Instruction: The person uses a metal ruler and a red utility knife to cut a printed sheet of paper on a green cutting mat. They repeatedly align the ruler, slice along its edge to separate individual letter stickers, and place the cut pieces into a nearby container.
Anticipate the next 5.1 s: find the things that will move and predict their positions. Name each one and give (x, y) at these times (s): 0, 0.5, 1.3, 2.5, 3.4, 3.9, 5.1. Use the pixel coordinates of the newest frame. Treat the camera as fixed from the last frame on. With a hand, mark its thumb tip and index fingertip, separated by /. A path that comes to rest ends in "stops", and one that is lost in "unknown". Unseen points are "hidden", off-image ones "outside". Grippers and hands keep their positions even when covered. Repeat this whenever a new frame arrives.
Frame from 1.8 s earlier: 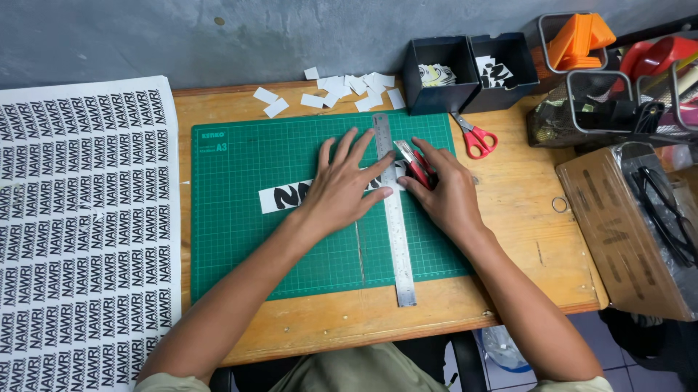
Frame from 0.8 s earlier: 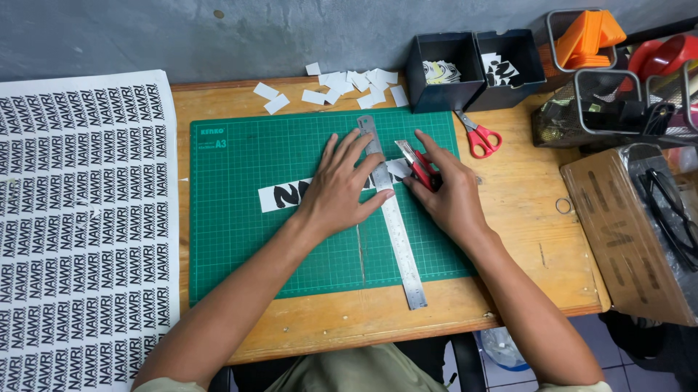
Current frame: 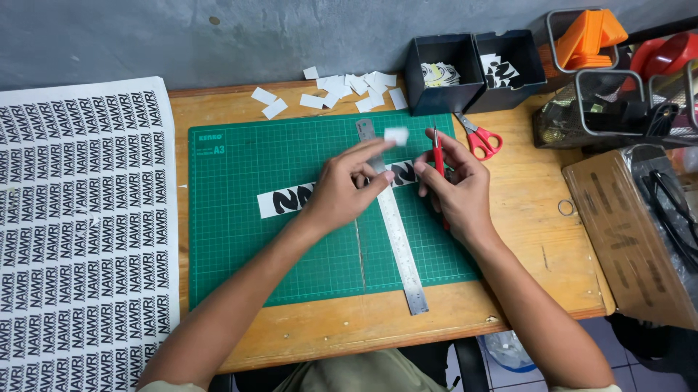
red utility knife: (440, 164) (430, 167) (420, 187) (418, 178) (434, 167) stops
left hand: (389, 174)/(394, 143) (386, 195)/(394, 160) (399, 232)/(383, 175) (402, 239)/(385, 171) (391, 235)/(383, 178) (388, 238)/(383, 176) (389, 236)/(384, 171)
right hand: (416, 166)/(429, 129) (412, 178)/(417, 132) (414, 202)/(416, 142) (412, 195)/(417, 146) (420, 179)/(430, 148) stops

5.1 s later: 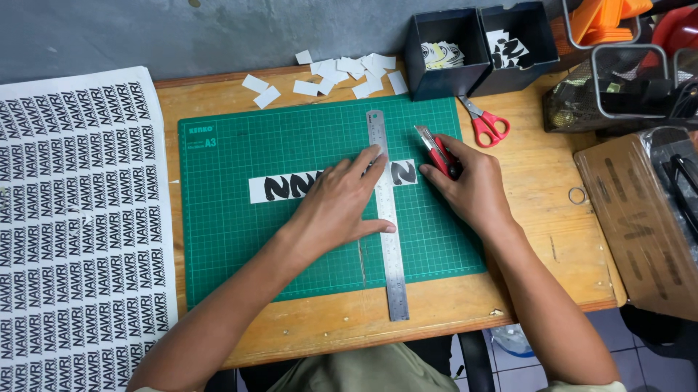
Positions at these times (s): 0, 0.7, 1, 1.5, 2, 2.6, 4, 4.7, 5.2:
red utility knife: (437, 154) (436, 154) (437, 153) (437, 153) (437, 153) (437, 153) (437, 154) (445, 169) (412, 187)
left hand: (390, 229)/(384, 161) (396, 236)/(382, 160) (395, 238)/(382, 161) (396, 236)/(383, 160) (393, 236)/(381, 166) (393, 235)/(383, 171) (388, 225)/(384, 180) (388, 225)/(382, 195) (384, 230)/(381, 193)
right hand: (426, 171)/(435, 135) (424, 171)/(435, 136) (425, 172)/(435, 136) (425, 172)/(435, 135) (425, 171)/(435, 136) (425, 170)/(434, 135) (425, 171)/(434, 136) (442, 187)/(442, 143) (418, 208)/(414, 168)

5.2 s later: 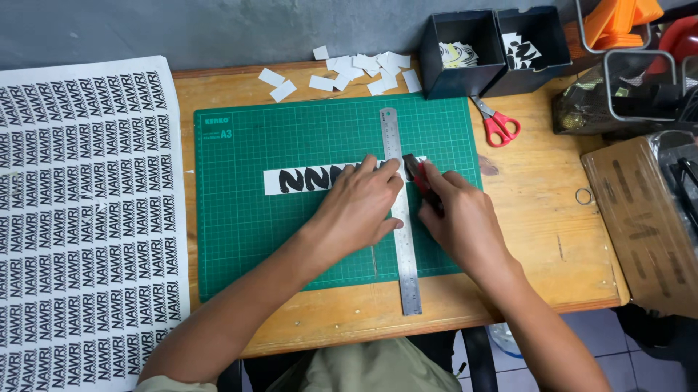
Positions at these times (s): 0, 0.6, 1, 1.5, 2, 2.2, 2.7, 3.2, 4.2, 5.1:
red utility knife: (423, 184) (416, 190) (420, 209) (443, 208) (432, 192) (445, 186) (509, 121) (514, 113) (495, 124) (411, 171)
paper strip printed with black Ns: (345, 176) (345, 176) (345, 176) (345, 176) (345, 176) (345, 176) (345, 176) (345, 176) (329, 178) (326, 176)
square letter N sticker: hidden hidden (416, 168) (416, 168) (420, 155) (439, 139) (523, 63) (534, 51) hidden hidden
left hand: (395, 225)/(393, 189) (391, 227)/(393, 187) (390, 225)/(393, 185) (389, 225)/(395, 177) (392, 225)/(399, 175) (410, 210)/(421, 142) (459, 147)/(505, 76) (474, 123)/(516, 55) (378, 205)/(391, 164) (373, 201)/(374, 172)
right hand: (429, 205)/(426, 166) (426, 218)/(419, 174) (430, 241)/(425, 197) (441, 224)/(445, 188) (434, 206)/(425, 163) (443, 198)/(437, 149) (503, 130)/(516, 74) (507, 125)/(531, 66) (488, 138)/(527, 70) (406, 182)/(409, 145)

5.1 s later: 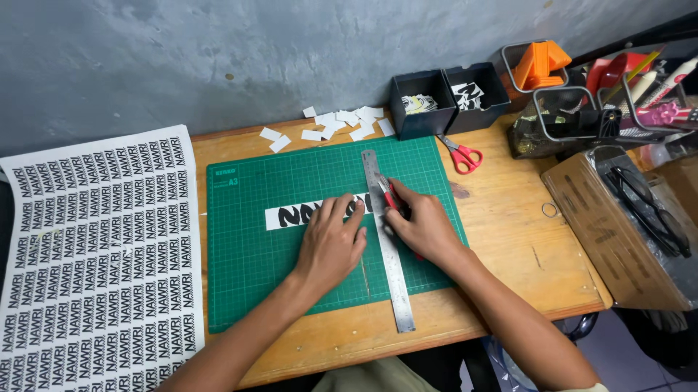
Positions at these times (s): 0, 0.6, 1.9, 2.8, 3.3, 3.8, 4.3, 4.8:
metal ruler: (387, 241) (376, 241) (363, 238) stops
red utility knife: (393, 201) (395, 214) (390, 203) (404, 189) (388, 214) (391, 195) stops
left hand: (363, 230)/(361, 206) (368, 236)/(359, 204) (375, 247)/(357, 198) (369, 249)/(358, 211) stops
right hand: (388, 211)/(389, 180) (388, 217)/(382, 190) (389, 216)/(388, 187) (398, 204)/(402, 171) (388, 231)/(388, 197) (386, 209)/(391, 179) stops

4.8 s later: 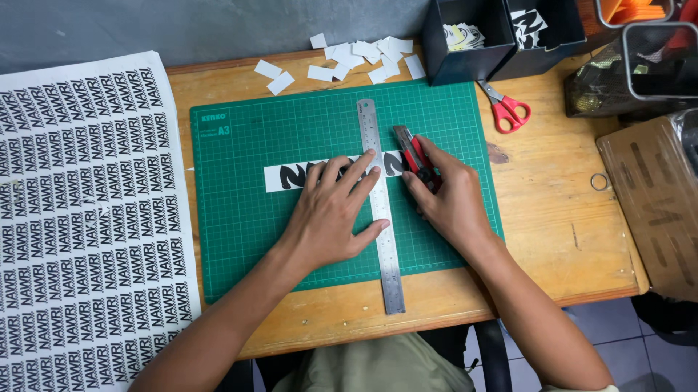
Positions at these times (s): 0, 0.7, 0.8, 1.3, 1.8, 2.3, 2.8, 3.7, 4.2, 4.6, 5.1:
red utility knife: (414, 156) (401, 179) (397, 181) (390, 181) (395, 207) (395, 177) (408, 207) (412, 196) (422, 200) (411, 188) (400, 192)
right hand: (405, 176)/(416, 137) (405, 204)/(405, 160) (404, 206)/(402, 162) (405, 205)/(393, 156) (409, 241)/(396, 190) (404, 201)/(400, 157) (410, 230)/(411, 189) (414, 207)/(405, 166) (426, 221)/(423, 164) (414, 218)/(417, 168) (406, 222)/(404, 175)

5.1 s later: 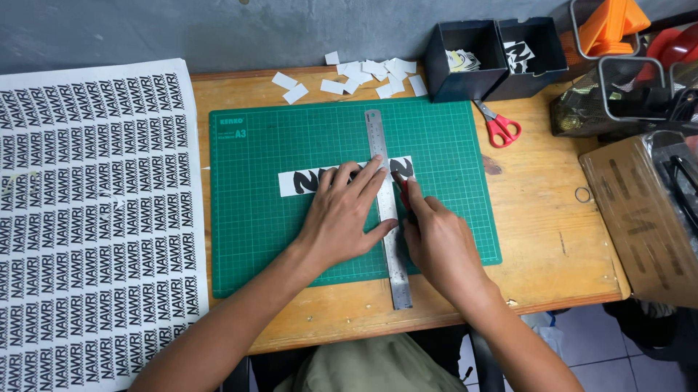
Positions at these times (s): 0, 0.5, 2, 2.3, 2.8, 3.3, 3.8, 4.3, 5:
red utility knife: (406, 197) (400, 205) (399, 188) (397, 187) (424, 208) (421, 199) (429, 193) (448, 187) (515, 117)
square letter N sticker: hidden hidden hidden (400, 165) (400, 165) (401, 162) (421, 150) (450, 130) (539, 58)
left hand: (394, 225)/(384, 172) (394, 223)/(383, 173) (392, 222)/(383, 172) (391, 224)/(383, 172) (392, 223)/(384, 170) (392, 223)/(385, 169) (394, 222)/(387, 171) (417, 218)/(441, 144) (486, 145)/(529, 72)
right hand: (411, 225)/(409, 181) (408, 231)/(404, 183) (408, 216)/(405, 166) (407, 216)/(403, 165) (426, 234)/(430, 192) (419, 216)/(414, 159) (428, 205)/(423, 159) (441, 198)/(448, 144) (506, 124)/(530, 72)

